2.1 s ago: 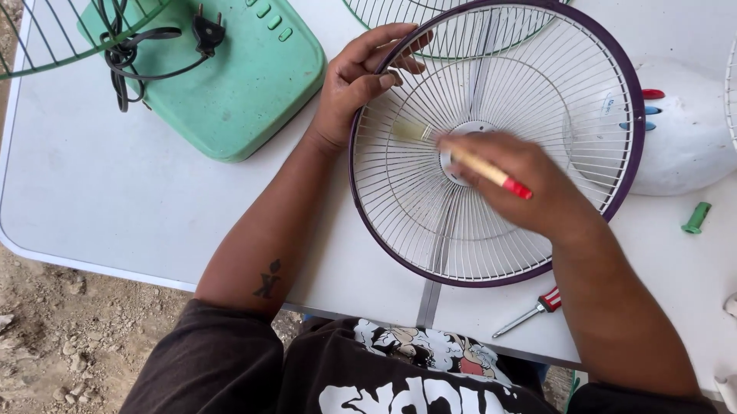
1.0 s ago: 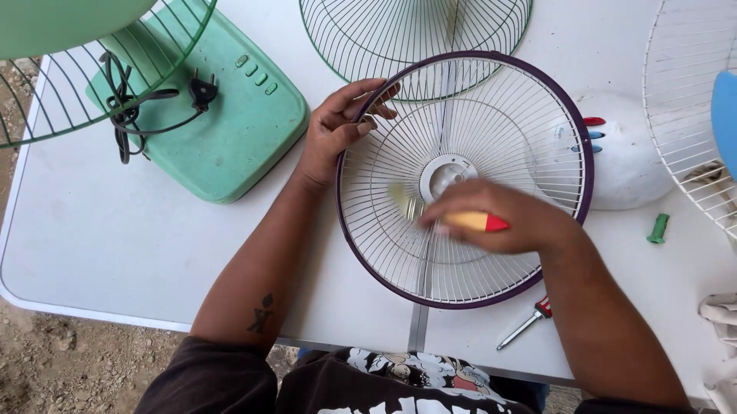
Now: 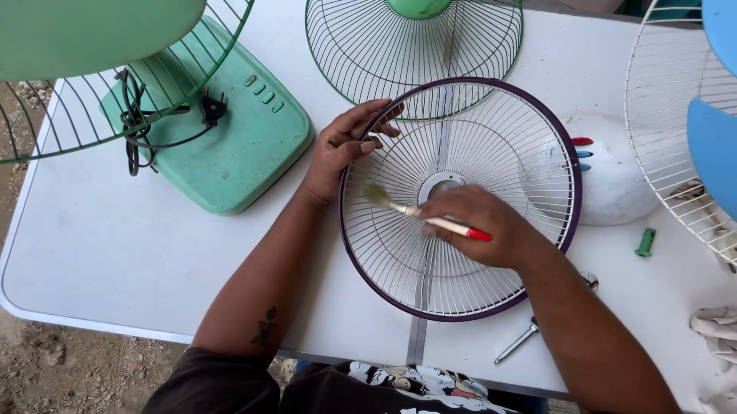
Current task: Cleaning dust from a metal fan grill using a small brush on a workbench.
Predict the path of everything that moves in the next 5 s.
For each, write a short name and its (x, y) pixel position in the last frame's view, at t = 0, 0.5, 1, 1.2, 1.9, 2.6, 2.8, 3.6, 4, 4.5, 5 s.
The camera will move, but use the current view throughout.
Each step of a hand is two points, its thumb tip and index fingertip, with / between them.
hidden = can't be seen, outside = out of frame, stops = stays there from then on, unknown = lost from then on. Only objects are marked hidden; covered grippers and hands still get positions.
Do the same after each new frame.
small wooden brush with red tip: (428, 216) (488, 151) (421, 224) (483, 151) (592, 198) (531, 256) (513, 280) (511, 233) (453, 213) (448, 214) (437, 245)
right hand: (424, 230)/(422, 217) (481, 163)/(486, 148) (419, 237)/(413, 229) (462, 181)/(462, 165) (580, 201)/(586, 186) (519, 252)/(554, 280) (488, 281)/(538, 297) (494, 233)/(524, 253) (443, 220)/(451, 216) (437, 224)/(439, 222) (437, 265)/(433, 262)

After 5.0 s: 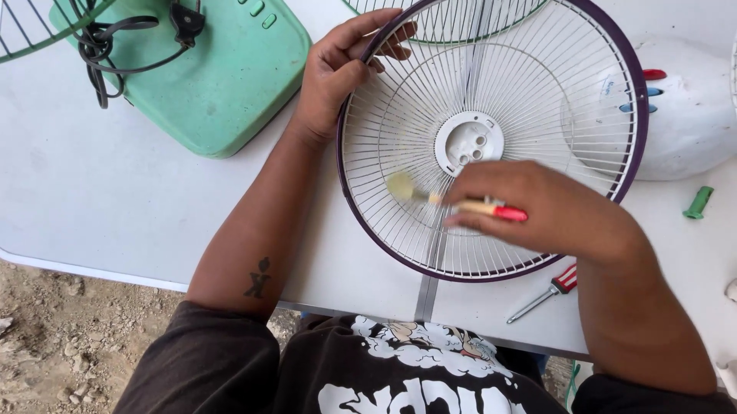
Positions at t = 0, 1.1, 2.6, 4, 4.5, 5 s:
small wooden brush with red tip: (457, 201) (469, 143) (463, 153) (443, 186) (468, 147) (457, 164)
right hand: (456, 225)/(450, 220) (458, 160)/(463, 145) (456, 170)/(452, 155) (441, 207)/(434, 197) (457, 156)/(450, 157) (448, 180)/(441, 167)

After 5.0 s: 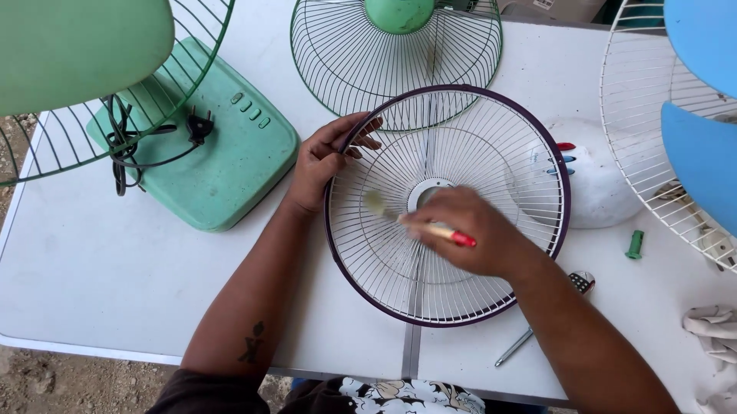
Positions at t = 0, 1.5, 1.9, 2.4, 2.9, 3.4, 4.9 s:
small wooden brush with red tip: (420, 223) (436, 195) (464, 165) (411, 259) (449, 196) (498, 156) (522, 160)
right hand: (414, 237)/(408, 227) (429, 201)/(416, 195) (456, 166)/(454, 153) (410, 283)/(390, 269) (435, 210)/(427, 194) (490, 169)/(506, 154) (511, 170)/(520, 160)

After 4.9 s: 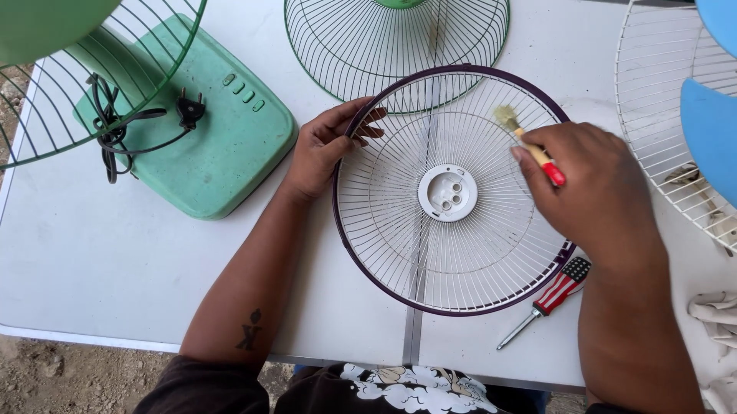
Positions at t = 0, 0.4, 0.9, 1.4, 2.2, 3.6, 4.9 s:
small wooden brush with red tip: (531, 145) (547, 160) (534, 157) (537, 186) (528, 168) (538, 158) (444, 208)
right hand: (518, 155)/(529, 145) (533, 174)/(544, 161) (525, 179)/(526, 153) (518, 179)/(581, 210) (516, 180)/(518, 170) (526, 173)/(521, 147) (453, 230)/(429, 200)

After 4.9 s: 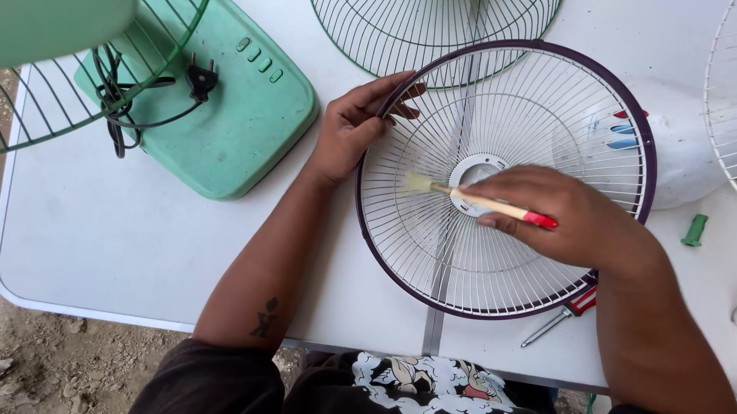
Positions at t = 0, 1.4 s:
small wooden brush with red tip: (480, 200) (467, 187)
right hand: (488, 226)/(464, 191) (476, 214)/(450, 178)

